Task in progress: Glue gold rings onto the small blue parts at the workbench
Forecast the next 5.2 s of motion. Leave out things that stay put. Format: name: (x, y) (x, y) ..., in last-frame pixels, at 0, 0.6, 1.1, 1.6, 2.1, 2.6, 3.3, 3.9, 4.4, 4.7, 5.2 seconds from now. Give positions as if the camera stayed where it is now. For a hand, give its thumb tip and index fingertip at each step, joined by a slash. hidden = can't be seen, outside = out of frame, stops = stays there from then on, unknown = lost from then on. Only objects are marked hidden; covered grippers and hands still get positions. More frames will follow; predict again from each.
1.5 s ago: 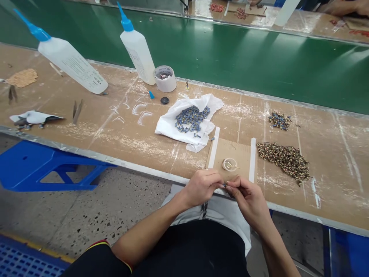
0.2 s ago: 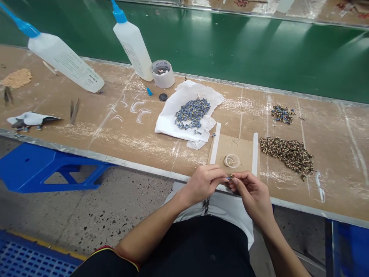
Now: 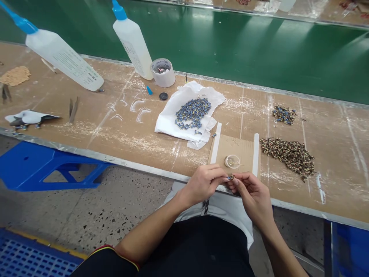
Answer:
small blue part with gold ring: (230, 177) (229, 180) (230, 181) (240, 193) (238, 189) (235, 182) (232, 187) (236, 183) (233, 183) (233, 184) (231, 182)
left hand: (227, 178)/(228, 183) (225, 179)/(224, 187) (226, 181)/(225, 187) (237, 193)/(235, 202) (235, 190)/(233, 196) (234, 183)/(230, 187) (224, 184)/(223, 188) (234, 185)/(229, 186) (232, 182)/(227, 187) (228, 182)/(224, 188) (227, 180)/(226, 187)
right hand: (235, 181)/(232, 178) (232, 183)/(232, 187) (233, 185)/(232, 185) (244, 198)/(242, 197) (244, 195)/(241, 192) (239, 185)/(238, 185) (237, 186)/(241, 196) (241, 185)/(239, 187) (238, 186)/(237, 190) (236, 186)/(240, 193) (238, 182)/(240, 190)

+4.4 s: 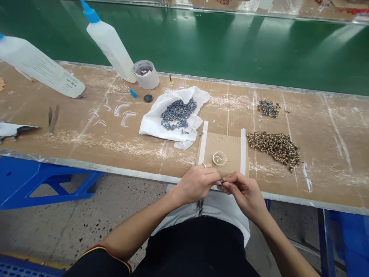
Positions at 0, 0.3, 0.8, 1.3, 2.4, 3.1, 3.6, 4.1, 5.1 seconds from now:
small blue part with gold ring: (221, 181) (221, 183) (219, 180) (235, 190) hidden hidden hidden hidden hidden
small blue part: hidden hidden hidden hidden hidden hidden (184, 155) (187, 162) (192, 162)
thin wooden glue stick: hidden hidden hidden hidden hidden (290, 171) (294, 177) (293, 178) (301, 175)
left hand: (219, 181)/(216, 186) (216, 180)/(213, 187) (215, 179)/(214, 186) (236, 188)/(223, 206) (168, 130)/(171, 131) (168, 134)/(171, 137) (185, 153)/(183, 154) (186, 160)/(182, 160) (191, 163)/(191, 163)
right hand: (225, 184)/(225, 188) (224, 184)/(229, 191) (225, 180)/(228, 188) (238, 194)/(232, 191) (303, 123)/(297, 123) (300, 162)/(294, 159) (303, 166)/(300, 165) (302, 167)/(300, 164) (313, 170)/(312, 165)

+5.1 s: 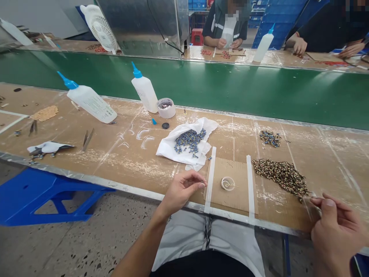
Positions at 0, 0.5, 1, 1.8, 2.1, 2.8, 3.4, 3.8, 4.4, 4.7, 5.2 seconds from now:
small blue part: (206, 185) (221, 199) (223, 202) (225, 197) (225, 200) (225, 201) (226, 201) (225, 200) stops
small gold ring: hidden hidden hidden hidden hidden hidden hidden hidden hidden (302, 196) (288, 199)
thin wooden glue stick: (314, 205) (235, 188) (228, 181) (241, 193) (234, 196) (231, 198) (231, 199) (231, 197) (281, 192) hidden hidden
left hand: (205, 186)/(205, 185) (222, 200)/(223, 197) (223, 203)/(226, 203) (225, 202)/(226, 201) (226, 202)/(227, 204) (226, 203)/(227, 205) (226, 203)/(227, 205) (226, 202)/(226, 203) (223, 197)/(224, 198) stops
right hand: (326, 201)/(324, 196) (235, 190)/(235, 181) (231, 183)/(226, 184) (252, 193)/(249, 192) (244, 196)/(241, 195) (239, 198)/(236, 196) (237, 201)/(234, 200) (240, 198)/(237, 195) (279, 194)/(276, 185) (306, 201)/(307, 199) (292, 205)/(288, 200)

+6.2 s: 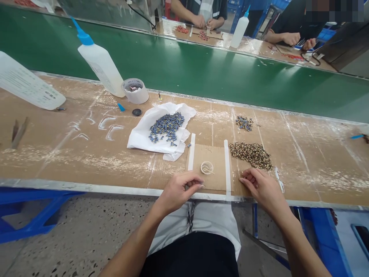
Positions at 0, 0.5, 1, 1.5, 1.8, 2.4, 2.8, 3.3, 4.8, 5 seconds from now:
small blue part: (202, 184) (203, 184) (204, 186) (204, 187) (204, 187) (200, 190) (201, 189) (204, 189) (213, 209) (215, 208)
small gold ring: (241, 176) (235, 179) (208, 185) (207, 186) (207, 186) (204, 189) (204, 188) (207, 189) (216, 207) (218, 205)
left hand: (201, 186)/(203, 186) (201, 185)/(206, 186) (203, 187)/(206, 189) (204, 187)/(206, 190) (203, 188)/(205, 192) (198, 188)/(198, 195) (201, 189)/(201, 194) (203, 190)/(205, 193) (217, 209)/(206, 228) (217, 204)/(214, 228)
right hand: (243, 177)/(245, 180) (238, 183)/(239, 178) (212, 189)/(211, 186) (210, 189)/(207, 186) (209, 190)/(207, 190) (205, 191)/(206, 198) (206, 191)/(205, 194) (210, 191)/(208, 188) (218, 209)/(213, 209) (218, 208)/(214, 207)

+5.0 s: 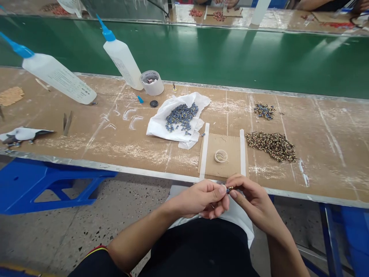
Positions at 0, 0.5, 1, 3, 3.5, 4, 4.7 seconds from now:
small blue part: (228, 190) (242, 188) (281, 120) (270, 119) stops
small gold ring: (231, 189) (244, 188) (280, 122) hidden hidden hidden hidden
thin wooden glue stick: hidden hidden hidden hidden hidden (219, 155) (229, 158)
small blue part: hidden hidden hidden hidden (206, 161) (207, 163) (212, 166)
left hand: (229, 187)/(225, 209) (200, 135)/(200, 137) (196, 133)/(197, 136) (189, 160)/(194, 160) (204, 162)/(208, 162) (208, 164)/(211, 165) (211, 169)/(214, 169)
right hand: (231, 191)/(226, 190) (248, 193)/(243, 190) (280, 125)/(278, 127) unknown

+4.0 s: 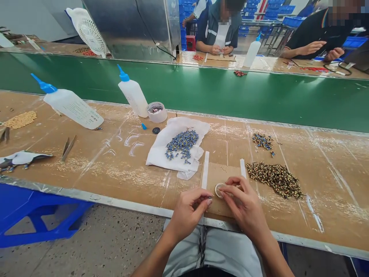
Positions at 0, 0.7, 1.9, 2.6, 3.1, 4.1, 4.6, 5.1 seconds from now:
thin wooden glue stick: (223, 190) (234, 195) (225, 204) (230, 197) hidden hidden hidden hidden
small blue part: (210, 199) (215, 202) (218, 206) (218, 207) (215, 202) stops
small gold ring: hidden hidden hidden hidden hidden (284, 206) (270, 207) (273, 217)
left hand: (211, 201)/(214, 201) (215, 206)/(218, 207) (217, 208)/(219, 210) (217, 208)/(219, 209) (214, 203)/(216, 204) stops
right hand: (225, 193)/(220, 192) (241, 194)/(238, 193) (232, 206)/(230, 202) (238, 200)/(235, 198) (270, 196)/(268, 189) (289, 210)/(284, 209) (263, 230)/(263, 209) (279, 230)/(275, 210)

